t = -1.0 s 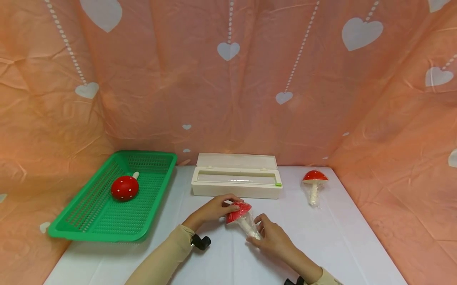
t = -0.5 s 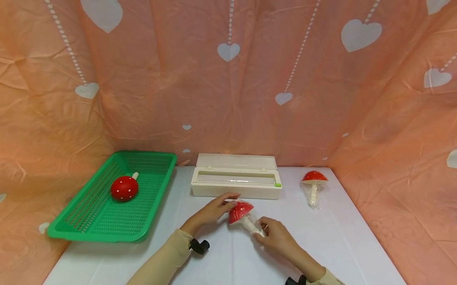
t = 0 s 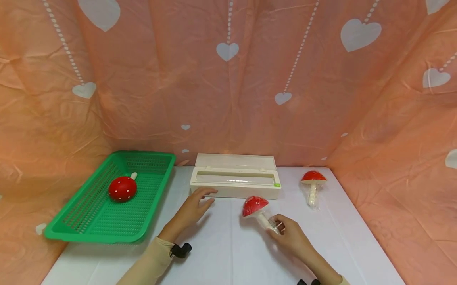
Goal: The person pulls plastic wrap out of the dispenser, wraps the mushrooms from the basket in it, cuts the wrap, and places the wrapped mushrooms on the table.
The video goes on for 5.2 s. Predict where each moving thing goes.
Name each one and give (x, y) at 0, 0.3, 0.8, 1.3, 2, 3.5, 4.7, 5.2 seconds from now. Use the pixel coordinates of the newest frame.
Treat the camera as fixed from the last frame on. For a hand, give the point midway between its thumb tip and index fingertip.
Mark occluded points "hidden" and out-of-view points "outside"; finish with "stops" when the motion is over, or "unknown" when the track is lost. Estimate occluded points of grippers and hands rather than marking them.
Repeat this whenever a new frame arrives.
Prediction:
red-capped toy mushroom: (258, 211) (269, 206) (294, 197) (316, 194) (336, 192) (333, 198) stops
left hand: (213, 196) (202, 192) (191, 184) (193, 183) (193, 181) (193, 181) (198, 179) (201, 177)
right hand: (265, 228) (275, 224) (298, 216) (320, 213) (341, 210) (341, 204) (280, 184) (269, 186)

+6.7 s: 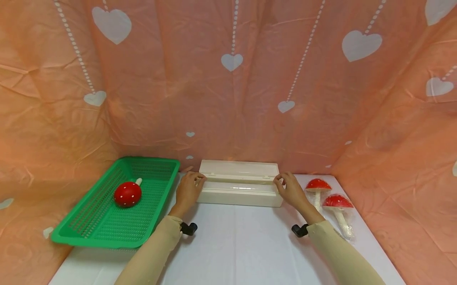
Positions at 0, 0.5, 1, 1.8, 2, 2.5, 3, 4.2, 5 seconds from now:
clear plastic wrap sheet: (239, 184) (240, 182) (240, 180) (240, 174) (240, 172) (241, 167) (242, 163) (243, 154) (241, 166)
left hand: (203, 179) (203, 174) (202, 169) (201, 157) (201, 153) (201, 145) (202, 137) (198, 125) (197, 150)
right hand: (272, 183) (272, 176) (274, 171) (277, 161) (279, 158) (282, 150) (286, 143) (292, 131) (288, 157)

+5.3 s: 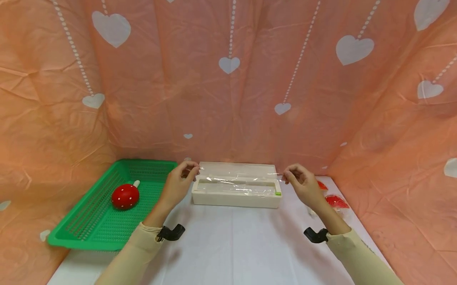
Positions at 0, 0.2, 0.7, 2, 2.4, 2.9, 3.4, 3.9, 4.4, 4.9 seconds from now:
clear plastic wrap sheet: (238, 180) (238, 192) (236, 206) (235, 230) stops
left hand: (197, 169) (198, 181) (199, 210) (192, 264) (193, 260) (192, 264) (191, 262) (187, 260) (182, 259) (188, 260)
right hand: (282, 175) (280, 186) (271, 219) (274, 266) (271, 264) (270, 263) (270, 259) stops

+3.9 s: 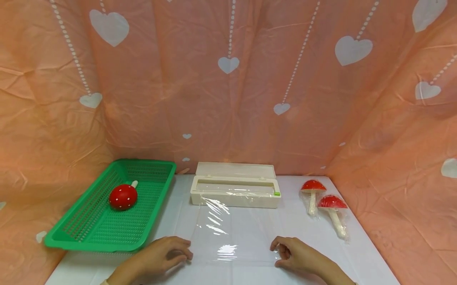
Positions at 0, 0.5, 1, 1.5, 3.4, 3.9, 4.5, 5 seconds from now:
left hand: (186, 261) (181, 260) (187, 261) (188, 235) (121, 191) unknown

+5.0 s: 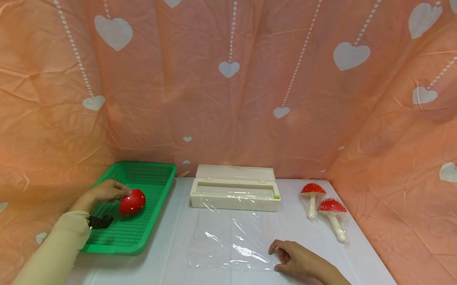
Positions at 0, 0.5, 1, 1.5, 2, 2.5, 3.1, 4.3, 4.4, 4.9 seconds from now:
red-capped toy mushroom: (131, 201) (144, 186) (161, 179) (180, 181) (203, 196) (222, 209) (243, 221) (247, 228) stops
left hand: (126, 193) (137, 179) (152, 171) (172, 174) (195, 189) (214, 203) (236, 215) (240, 224) (239, 225) (229, 224)

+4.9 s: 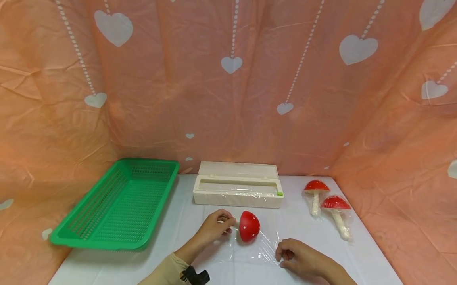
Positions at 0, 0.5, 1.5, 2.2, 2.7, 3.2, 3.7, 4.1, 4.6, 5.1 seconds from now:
red-capped toy mushroom: (246, 226) (244, 224) (243, 222) (243, 214) (244, 213) (242, 211) (243, 211) (243, 210) (247, 214) (247, 214)
clear plastic wrap sheet: (236, 237) (236, 235) (237, 218) (237, 212) stops
left hand: (231, 222) (199, 262) (199, 228) (206, 206) (208, 201) (207, 201) (207, 200) (208, 200) (215, 201) (221, 208)
right hand: (276, 264) (274, 262) (271, 240) (266, 219) (262, 207) (251, 208) (244, 214) (242, 212) (247, 215) (248, 217)

